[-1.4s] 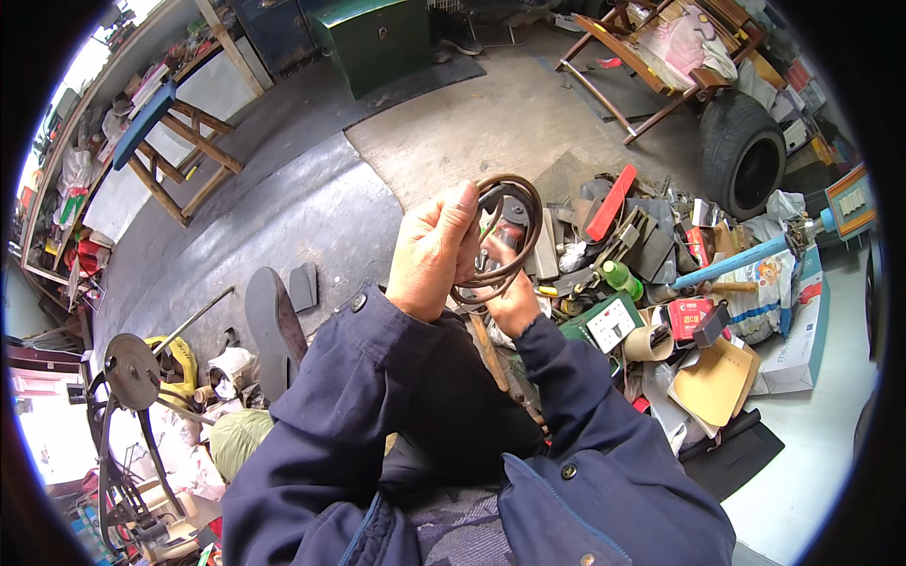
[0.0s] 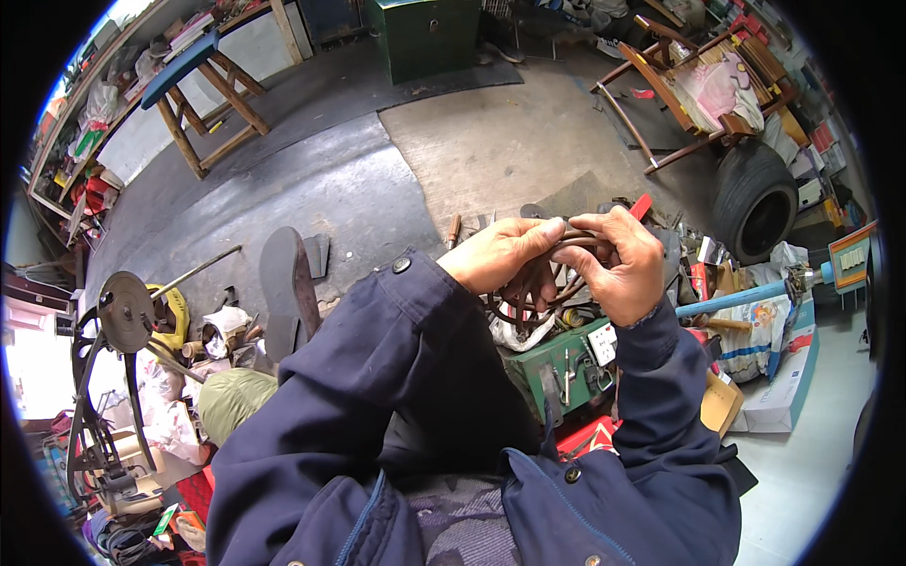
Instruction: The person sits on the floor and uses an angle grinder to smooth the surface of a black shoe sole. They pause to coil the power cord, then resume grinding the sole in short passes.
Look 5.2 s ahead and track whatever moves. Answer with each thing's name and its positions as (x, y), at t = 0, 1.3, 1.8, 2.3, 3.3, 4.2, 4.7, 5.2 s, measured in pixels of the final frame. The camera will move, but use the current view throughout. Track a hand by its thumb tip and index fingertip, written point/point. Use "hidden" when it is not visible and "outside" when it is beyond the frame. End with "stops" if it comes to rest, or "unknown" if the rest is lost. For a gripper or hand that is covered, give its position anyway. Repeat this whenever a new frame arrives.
brown coiled power cord: (552, 272) (552, 247) (533, 224) (548, 224) (545, 231) (545, 241) (550, 247) (555, 259)
left hand: (560, 221)/(569, 261) (548, 211)/(548, 236) (513, 182)/(522, 210) (523, 194)/(512, 218) (535, 224)/(543, 219) (526, 209)/(531, 222) (524, 202)/(538, 218) (528, 212)/(553, 225)
right hand: (561, 253)/(576, 221) (611, 249)/(615, 242) (638, 280)/(642, 287) (695, 271)/(670, 276) (620, 258)/(605, 258) (515, 296)/(522, 262) (547, 269)/(509, 269) (512, 266)/(484, 263)

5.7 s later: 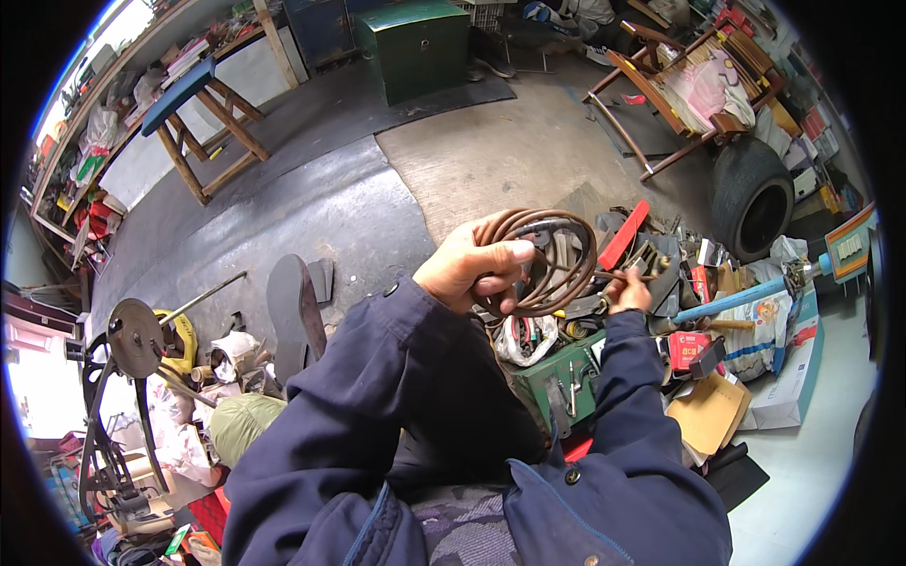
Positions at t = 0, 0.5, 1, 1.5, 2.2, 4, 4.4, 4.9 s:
brown coiled power cord: (541, 260) (551, 304) (553, 295) (533, 278) (518, 256) (575, 259) stops
left hand: (526, 248)/(532, 239) (538, 307)/(560, 280) (557, 264)/(551, 276) (497, 205)/(505, 223) (523, 220)/(525, 222) (548, 265)/(552, 233) (553, 277)/(553, 246) (559, 299)/(564, 256)
right hand: (636, 263)/(626, 268) (756, 227)/(746, 229) (697, 130)/(639, 126) (540, 268)/(541, 264) (550, 285)/(569, 230) (645, 228)/(615, 242) (649, 228)/(623, 242) (637, 225)/(609, 233)

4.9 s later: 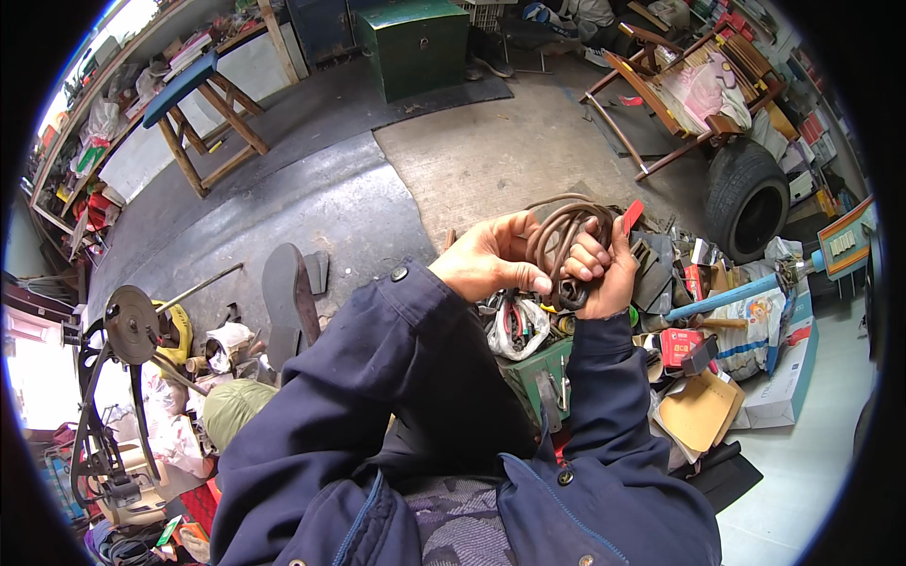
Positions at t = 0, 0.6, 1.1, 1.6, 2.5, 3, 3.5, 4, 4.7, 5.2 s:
brown coiled power cord: (569, 248) (565, 233) (564, 258) (560, 258) (550, 262) (550, 259) (533, 254) (510, 232) (528, 256) (535, 284)
left hand: (547, 285)/(552, 245) (525, 239)/(517, 226) (560, 282)/(540, 195) (532, 248)/(528, 228) (518, 251)/(553, 224) (542, 245)/(535, 248) (541, 252)/(536, 252) (511, 221)/(502, 223) (511, 231)/(511, 232) (539, 295)/(543, 264)
right hand: (626, 217)/(598, 225) (628, 221)/(608, 244) (628, 234)/(603, 247) (609, 243)/(584, 217) (625, 224)/(579, 207) (591, 222)/(571, 220) (604, 226)/(593, 220) (684, 274)/(666, 253) (529, 380)/(511, 412) (570, 281)/(544, 323)

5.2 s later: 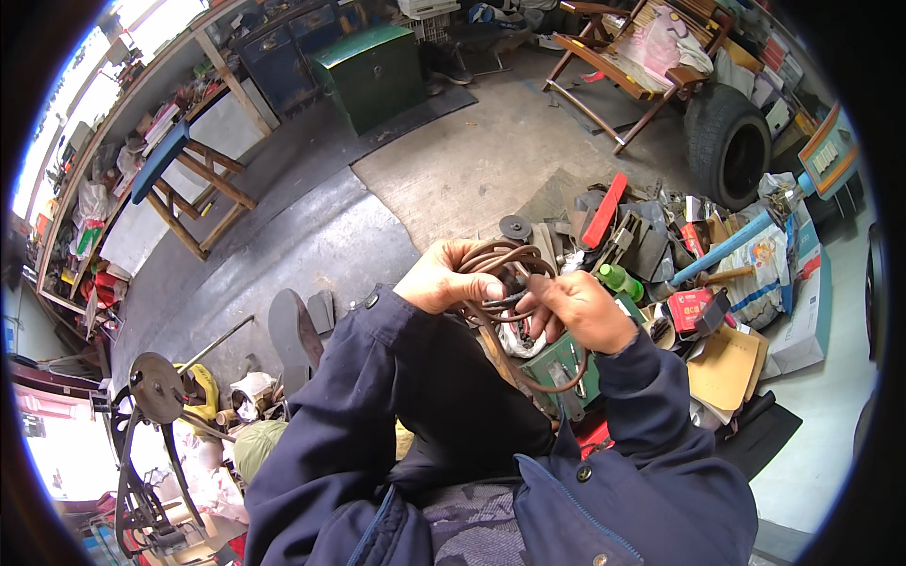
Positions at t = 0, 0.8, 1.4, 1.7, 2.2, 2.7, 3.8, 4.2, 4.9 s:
brown coiled power cord: (510, 280) (519, 294) (493, 238) (449, 208) (450, 218) (465, 225) (483, 229) (495, 235) (545, 288)
left hand: (507, 290)/(514, 259) (507, 283)/(521, 283) (486, 217)/(489, 219) (425, 195)/(428, 187) (436, 207)/(441, 188) (452, 211)/(457, 197) (428, 213)/(446, 211) (431, 216)/(444, 211) (534, 274)/(527, 287)
right hand: (544, 270)/(531, 316) (536, 147)/(525, 174) (725, 120)/(697, 109) (649, 263)/(630, 246) (495, 278)/(461, 285) (490, 267)/(449, 286) (486, 299)/(480, 268) (591, 276)/(591, 271) (662, 210)/(659, 200)

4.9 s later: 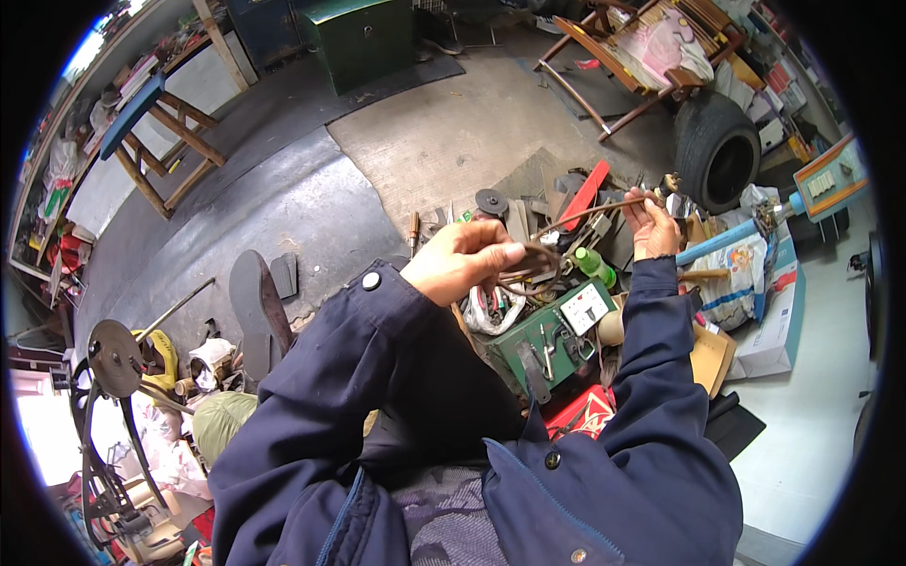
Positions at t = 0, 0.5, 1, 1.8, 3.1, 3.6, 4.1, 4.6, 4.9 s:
brown coiled power cord: (524, 266) (512, 243) (565, 307) (543, 266) (537, 287) stops
left hand: (521, 250)/(510, 263) (493, 203)/(484, 227) (567, 317)/(567, 302) (535, 362)/(536, 339) (532, 377)/(542, 352) stops
right hand: (648, 202)/(646, 192) (664, 207)/(664, 209) (570, 254)/(550, 253) (625, 206)/(610, 203) (630, 291)/(627, 285) (624, 267)/(618, 267) (627, 289)/(620, 267) (609, 292)/(617, 276) (609, 297)/(616, 291)

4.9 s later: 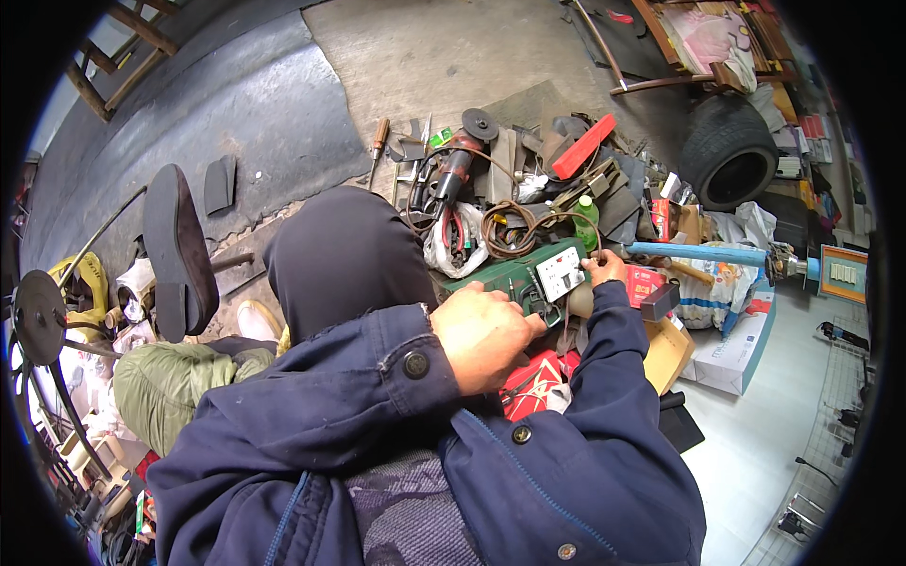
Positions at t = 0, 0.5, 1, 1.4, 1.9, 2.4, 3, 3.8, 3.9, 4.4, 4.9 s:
brown coiled power cord: (511, 229) (512, 232) (512, 231) (510, 230) (510, 231) (511, 217) (511, 217) (511, 217) (511, 217) (497, 217) (500, 208)
red angle grinder: (462, 160) (462, 160) (462, 160) (462, 160) (462, 160) (462, 160) (465, 161) (428, 150) (396, 156) (355, 154) (205, 152)
left hand: (508, 365)/(523, 337) (502, 361)/(526, 335) (500, 359)/(527, 336) (505, 359)/(527, 332) (508, 358)/(524, 334) (384, 381)/(399, 368) (309, 335)/(307, 329) (326, 250)/(330, 244) (348, 206)/(356, 204) (369, 157)/(368, 159) (239, 143)/(238, 126)
right hand: (584, 261)/(593, 256) (585, 263)/(594, 257) (581, 265)/(592, 262) (578, 264)/(588, 262) (588, 258)/(608, 244) (466, 277)/(467, 261) (447, 189)/(481, 181) (473, 178)/(438, 181) (449, 187)/(403, 188) (425, 201)/(406, 211) (512, 141)/(517, 120)

